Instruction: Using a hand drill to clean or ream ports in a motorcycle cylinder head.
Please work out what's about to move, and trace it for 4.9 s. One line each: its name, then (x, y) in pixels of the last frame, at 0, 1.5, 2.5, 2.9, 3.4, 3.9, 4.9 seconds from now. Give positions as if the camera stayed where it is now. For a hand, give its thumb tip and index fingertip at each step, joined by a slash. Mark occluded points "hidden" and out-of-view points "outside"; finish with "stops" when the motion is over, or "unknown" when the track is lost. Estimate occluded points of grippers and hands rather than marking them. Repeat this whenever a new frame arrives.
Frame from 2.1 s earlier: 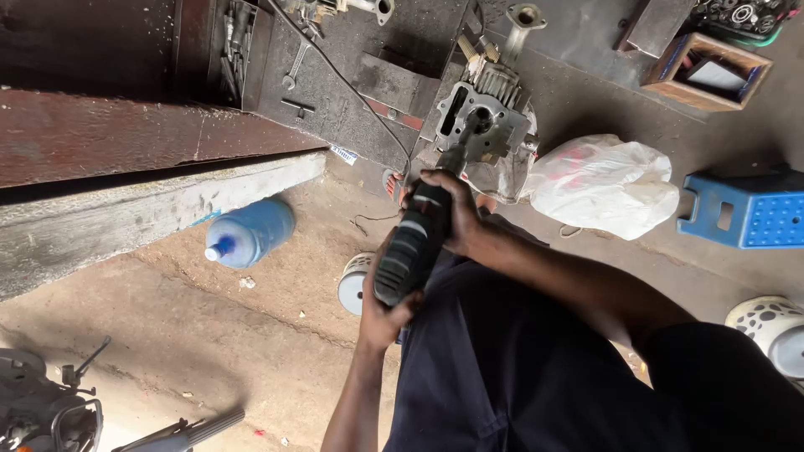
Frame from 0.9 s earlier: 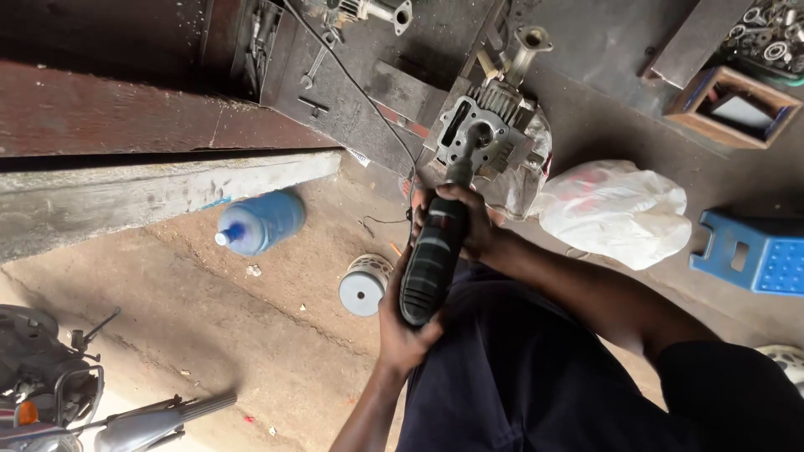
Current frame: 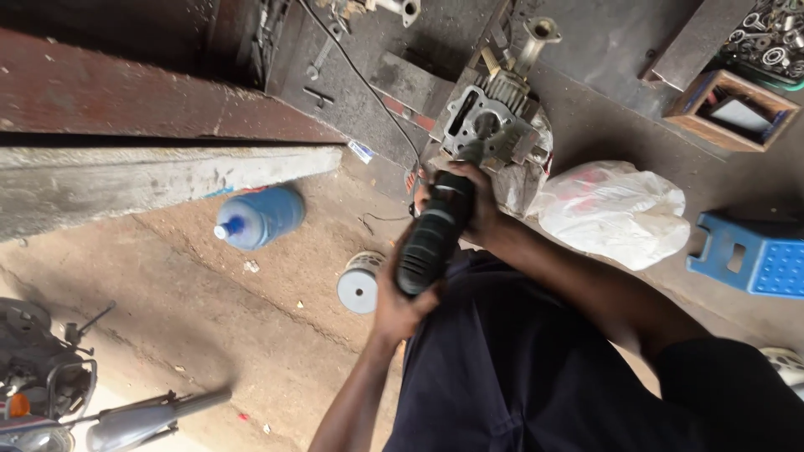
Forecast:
dark green corded hand drill: (436, 230) (466, 238) (500, 185) (468, 242) (482, 247) (483, 247) (451, 265)
left hand: (444, 291)/(419, 222) (472, 308)/(443, 239) (492, 236)/(498, 143) (474, 305)/(438, 233) (499, 311)/(455, 244) (500, 314)/(455, 245) (460, 312)/(430, 266)
right hand: (452, 164)/(433, 178) (481, 163)/(438, 199) (488, 137)/(444, 161) (473, 169)/(438, 208) (480, 175)/(448, 213) (474, 175)/(451, 218) (454, 208)/(443, 221)

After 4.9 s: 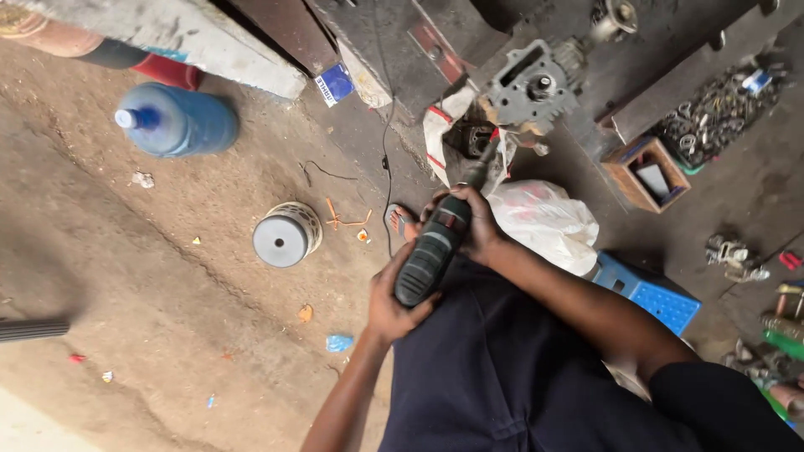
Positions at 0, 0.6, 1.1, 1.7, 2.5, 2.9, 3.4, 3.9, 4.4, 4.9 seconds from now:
dark green corded hand drill: (436, 245) (463, 216) (498, 197) (513, 198) (490, 215) (486, 227) (506, 234) (507, 236) (509, 244) (510, 232)
left hand: (435, 295)/(415, 240) (468, 269)/(433, 213) (472, 238)/(508, 212) (494, 246)/(525, 204) (504, 266)/(469, 202) (496, 284)/(465, 218) (504, 298)/(486, 225) (500, 290)/(485, 231) (495, 294)/(498, 243) (498, 290)/(500, 234)
right hand: (456, 189)/(438, 199) (480, 151)/(464, 172) (520, 142)/(502, 152) (526, 144)/(505, 147) (496, 146)/(491, 147) (494, 167)/(488, 160) (521, 167)/(489, 153) (517, 173)/(489, 162) (531, 186)/(501, 165) (534, 175)/(505, 158)

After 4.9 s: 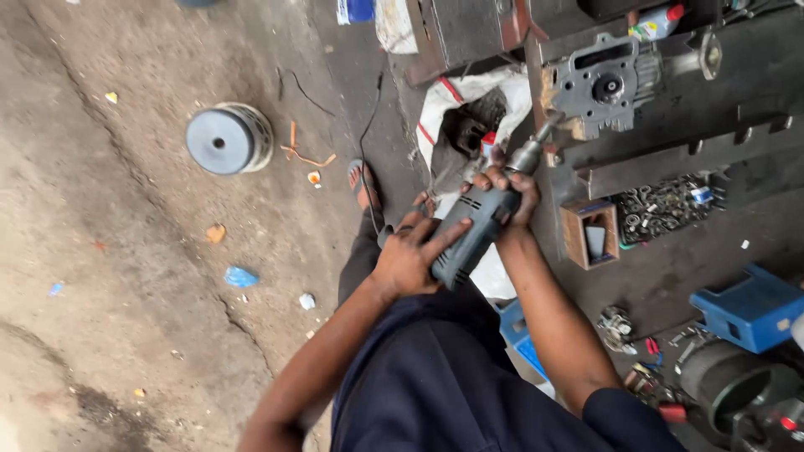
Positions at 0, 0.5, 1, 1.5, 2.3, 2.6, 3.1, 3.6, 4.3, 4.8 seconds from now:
dark green corded hand drill: (477, 229) (487, 237) (420, 226) (409, 186) (470, 12) outside stops
motorcycle cylinder head with intake pipe: (603, 85) (603, 85) (603, 85) (603, 85) (603, 85) (603, 85) (713, 102) (793, 94) outside (783, 18)
metal vise handle rod: hidden hidden hidden hidden hidden (501, 198) (513, 199) (536, 183) stops
left hand: (444, 279)/(468, 227) (449, 280)/(479, 225) (396, 280)/(400, 223) (401, 246)/(383, 183) (442, 46)/(460, 46) (566, 93)/(530, 31) (613, 158)/(610, 55) (619, 159)/(666, 53) (592, 109)/(683, 40) (573, 111)/(641, 44)
right hand: (520, 182)/(500, 155) (533, 185)/(510, 159) (465, 148)/(454, 155) (447, 94)/(438, 107) (556, 235)/(546, 232) (535, 187)/(507, 183) (516, 195)/(497, 188) (641, 143)/(680, 95) (640, 107)/(768, 67) (632, 111)/(717, 79)

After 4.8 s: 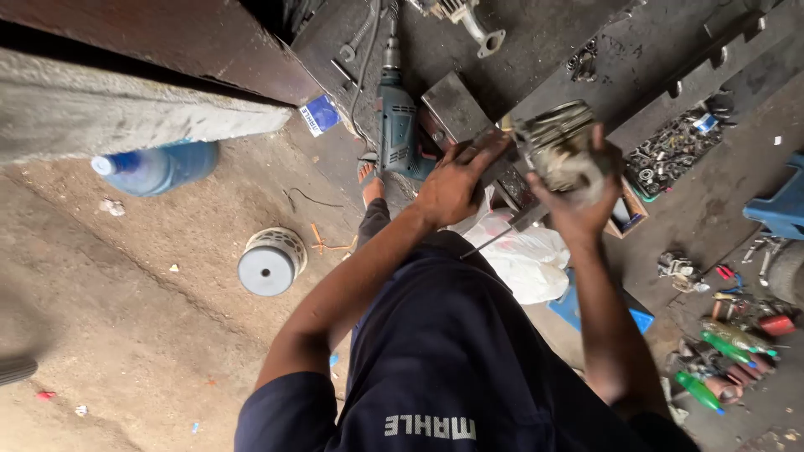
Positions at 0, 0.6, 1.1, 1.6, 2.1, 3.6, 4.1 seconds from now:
motorcycle cylinder head with intake pipe: (559, 148) outside outside stops
motorcycle cylinder head with intake pipe: (446, 8) (446, 8) outside outside (504, 162) stops
metal vise handle rod: (487, 242) (487, 242) (487, 242) (487, 242) (487, 242) (507, 239) (526, 180)
left hand: (481, 190)/(505, 135) (375, 203)/(371, 176) (358, 203)/(352, 180) (365, 182)/(369, 153) (452, 209)/(527, 140) (502, 207)/(509, 139) (506, 203)/(502, 135)
right hand: (527, 176)/(574, 144) outside/(552, 15) (457, 1)/outside (472, 16)/outside (534, 189)/(527, 126) (508, 229)/(496, 219) (517, 169)/(526, 171)

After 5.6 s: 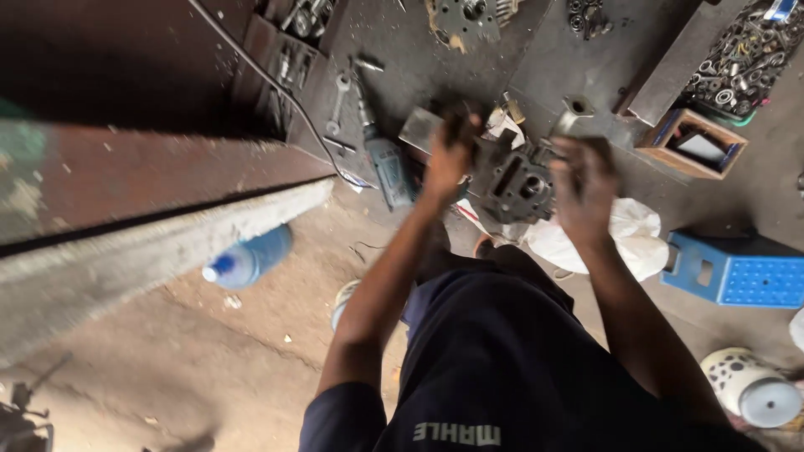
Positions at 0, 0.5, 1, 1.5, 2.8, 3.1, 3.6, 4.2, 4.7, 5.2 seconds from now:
dark green corded hand drill: (388, 168) (388, 168) (388, 168) (406, 167) (419, 259) (411, 295) (436, 314) (462, 311) (471, 307) (497, 215)
left hand: (478, 118)/(479, 118) (412, 21)/(409, 21) (407, 38)/(401, 18) (406, 114)/(395, 92) (419, 295)/(389, 251) (406, 349)/(403, 281) (451, 368)/(418, 310) (492, 382)/(445, 316) (506, 369)/(453, 309) (506, 254)/(517, 242)
right hand: (554, 160)/(558, 142) (616, 302)/(625, 308) (605, 324)/(615, 329) (660, 223)/(701, 209) (435, 220)/(426, 214) (446, 240)/(422, 246) (456, 251)/(441, 249) (467, 248)/(450, 258) (473, 244)/(447, 252) (500, 205)/(498, 234)

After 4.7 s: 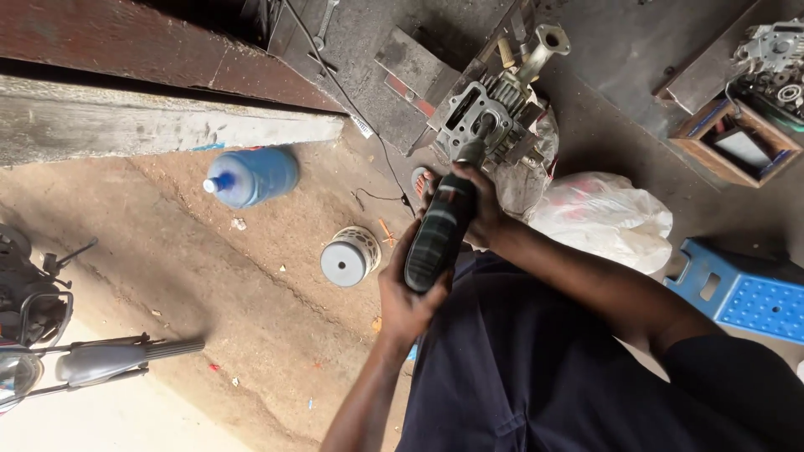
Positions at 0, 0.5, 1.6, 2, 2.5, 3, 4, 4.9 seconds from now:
dark green corded hand drill: (441, 229) (476, 122) (469, 124) (462, 212) (476, 191) (477, 230) (469, 190) (513, 200)
left hand: (450, 277)/(418, 222) (469, 152)/(485, 144) (528, 151)/(490, 140) (497, 278)/(458, 249) (492, 268)/(466, 194) (455, 292)/(421, 255) (441, 270)/(399, 220) (505, 272)/(478, 223)
right hand: (457, 167)/(431, 175) (495, 132)/(484, 159) (504, 126)/(463, 155) (515, 156)/(451, 180) (467, 153)/(435, 175) (437, 202)/(438, 204) (452, 147)/(450, 152) (482, 165)/(477, 165)

